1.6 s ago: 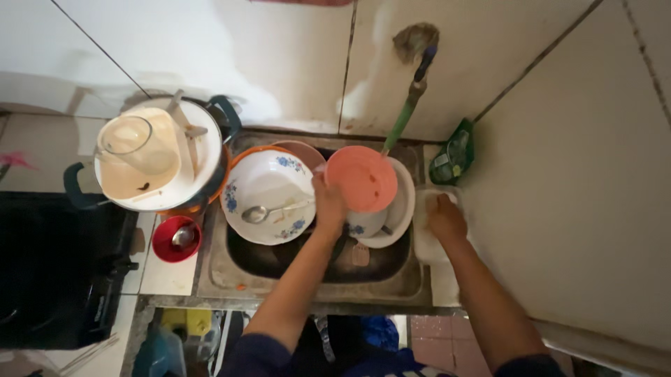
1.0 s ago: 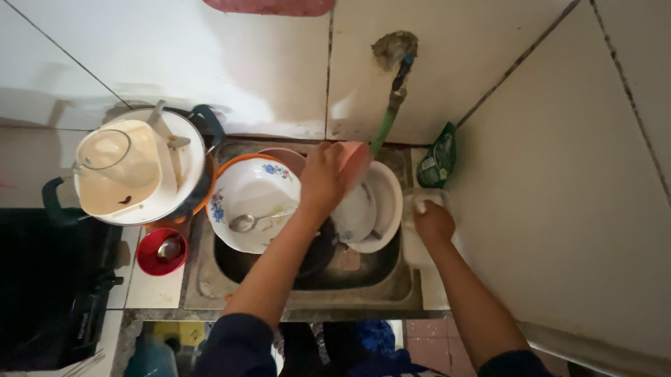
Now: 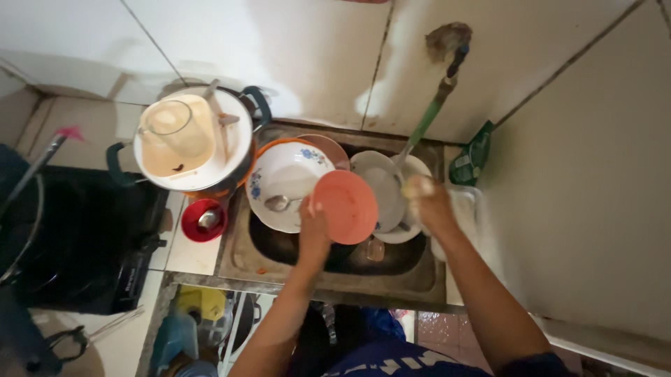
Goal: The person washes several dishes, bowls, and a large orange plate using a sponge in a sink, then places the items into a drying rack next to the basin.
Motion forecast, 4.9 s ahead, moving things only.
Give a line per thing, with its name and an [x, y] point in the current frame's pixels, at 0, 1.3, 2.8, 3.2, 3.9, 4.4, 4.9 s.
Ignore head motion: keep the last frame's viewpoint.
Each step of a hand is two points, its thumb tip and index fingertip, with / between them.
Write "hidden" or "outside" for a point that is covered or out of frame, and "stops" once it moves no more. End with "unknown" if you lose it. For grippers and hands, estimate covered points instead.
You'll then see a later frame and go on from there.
pink plastic bowl: [344, 206] [330, 170] [337, 178] [331, 164] [329, 188] [360, 181] [393, 168]
yellow sponge: [412, 191] hidden [339, 170] [328, 179] [348, 185] [369, 185] [451, 207]
left hand: [318, 205]/[309, 192] [305, 173]/[302, 160] [331, 174]/[340, 176] [310, 167]/[320, 159] [313, 170]/[328, 161] [344, 164]/[358, 158] [400, 139]/[402, 143]
right hand: [408, 193]/[409, 184] [329, 208]/[326, 203] [342, 174]/[346, 160] [333, 196]/[335, 179] [352, 187]/[347, 166] [365, 194]/[370, 177] [446, 204]/[457, 192]

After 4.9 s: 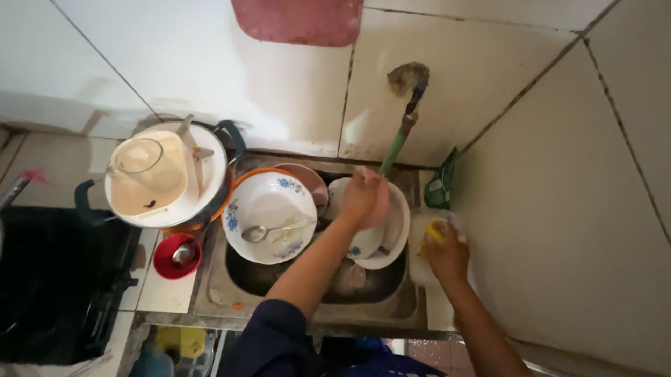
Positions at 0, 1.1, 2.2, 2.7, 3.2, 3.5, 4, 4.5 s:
pink plastic bowl: [372, 201] [342, 196] [366, 200] [350, 200] [335, 173] [350, 195] [342, 205] [350, 215]
yellow sponge: [432, 237] hidden [425, 257] [426, 243] [422, 220] [356, 182] [337, 195] [353, 195]
left hand: [377, 172]/[379, 176] [352, 223]/[359, 211] [348, 205]/[343, 199] [330, 206]/[326, 193] [319, 190]/[317, 156] [336, 201]/[329, 172] [318, 195]/[319, 185] [323, 200]/[326, 196]
right hand: [426, 234]/[437, 223] [361, 160]/[346, 170] [409, 203]/[402, 207] [422, 253]/[426, 228] [416, 226]/[424, 214] [348, 189]/[355, 175] [332, 199]/[331, 193] [355, 205]/[352, 190]

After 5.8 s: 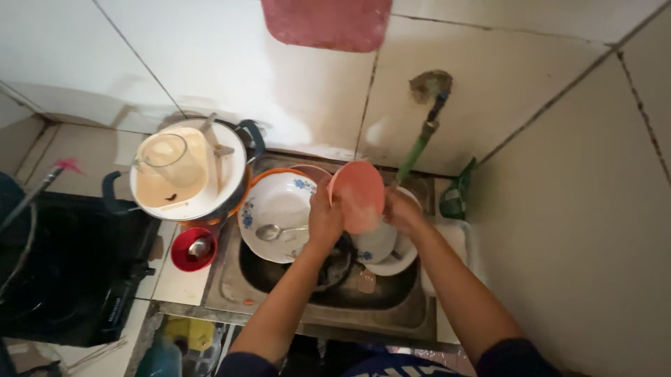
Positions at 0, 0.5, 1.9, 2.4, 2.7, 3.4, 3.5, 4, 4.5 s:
pink plastic bowl: [358, 196] [350, 196] [373, 196] [367, 200] [378, 205] [383, 208] [374, 206] [381, 213] [380, 195]
left hand: [338, 195]/[330, 174] [325, 191]/[322, 178] [381, 227]/[385, 223] [348, 193]/[358, 185] [350, 187]/[359, 191] [361, 178]/[361, 175] [352, 179]/[350, 177] [351, 187]/[364, 190] [357, 195]/[367, 193]
right hand: [381, 186]/[374, 189] [363, 184]/[350, 171] [395, 172]/[388, 174] [385, 169]/[367, 174] [404, 175]/[390, 178] [408, 184]/[394, 182] [401, 183]/[386, 184] [409, 194]/[402, 192] [392, 219]/[394, 214]

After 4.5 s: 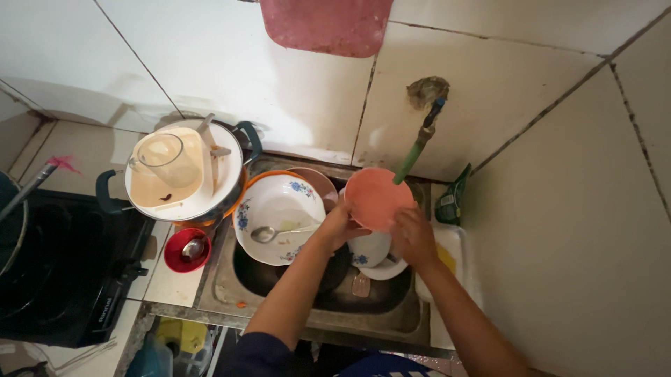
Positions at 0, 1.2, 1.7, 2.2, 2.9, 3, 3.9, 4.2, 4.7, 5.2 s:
pink plastic bowl: [379, 199] [376, 206] [361, 207] [347, 203] [402, 209] [405, 210] [336, 214] [286, 216] [153, 372] outside
left hand: [356, 199]/[365, 197] [355, 216]/[365, 208] [346, 218]/[341, 201] [327, 212]/[323, 182] [381, 207]/[379, 209] [383, 207]/[381, 212] [321, 235]/[333, 201] [283, 231]/[276, 200] [161, 371]/[173, 354] outside
right hand: [391, 223]/[392, 218] [354, 224]/[356, 208] [348, 234]/[348, 230] [358, 205]/[354, 204] [422, 202]/[423, 187] [429, 201]/[424, 198] [360, 195]/[339, 185] [356, 194]/[337, 188] [240, 259]/[240, 268] outside

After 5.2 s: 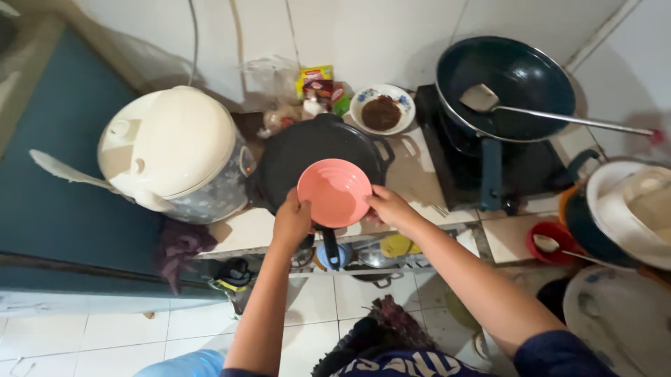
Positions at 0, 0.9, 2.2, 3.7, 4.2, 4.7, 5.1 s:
pink plastic bowl: [334, 193] [421, 179] [391, 166] stops
black round grill pan: [318, 168] [318, 168] [318, 168] [351, 113] [329, 95] [371, 87] [332, 157]
cream plate: hidden hidden hidden [302, 174] [302, 174] [285, 186] [248, 172]
left hand: [307, 199]/[306, 187] [357, 230]/[353, 212] [493, 307]/[499, 289] [317, 241]/[326, 244] [298, 223]/[296, 240] [251, 198]/[252, 204] [210, 202]/[221, 208]
right hand: [366, 197]/[361, 194] [437, 202]/[451, 195] [573, 346]/[570, 341] [401, 115]/[403, 116] [364, 89]/[368, 81] [418, 66]/[421, 66] [381, 151]/[384, 157]

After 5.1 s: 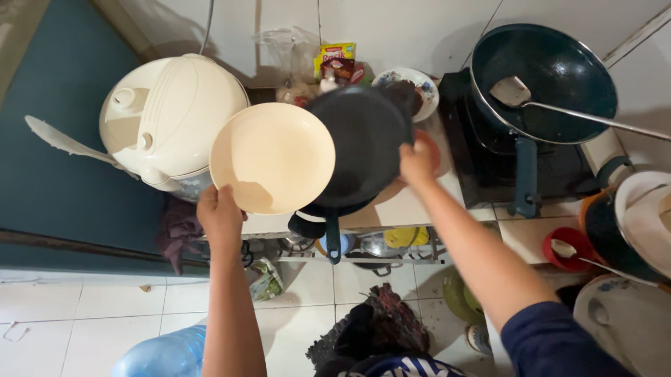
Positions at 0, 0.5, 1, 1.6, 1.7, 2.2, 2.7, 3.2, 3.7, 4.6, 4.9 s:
black round grill pan: [351, 145] [327, 164] [328, 159] [316, 153] [316, 153] [316, 153] [316, 153] [316, 153] hidden hidden hidden
cream plate: [273, 158] [322, 158] [334, 156] [324, 155] [324, 155] [324, 155] [324, 155] hidden hidden hidden hidden
white bowl with blue flowers: [626, 325] [626, 325] [626, 325] [626, 325] [626, 325] [626, 325] [610, 322] [600, 349] outside outside outside
metal spoon: [619, 335] [619, 335] [619, 335] [619, 335] [619, 335] [619, 335] [619, 335] [641, 376] outside stops
left hand: [227, 185]/[237, 192] [291, 183]/[296, 188] [304, 176]/[308, 187] [354, 215]/[349, 214] [406, 239]/[401, 238] [562, 340]/[556, 332] [509, 318]/[507, 312] [534, 330]/[532, 328] [580, 373]/[574, 368] outside outside
right hand: [405, 143]/[406, 149] [382, 165]/[395, 165] [385, 159]/[395, 159] [483, 237]/[466, 237] [521, 264]/[503, 261] outside [592, 349]/[578, 347] outside/[583, 375] outside outside outside

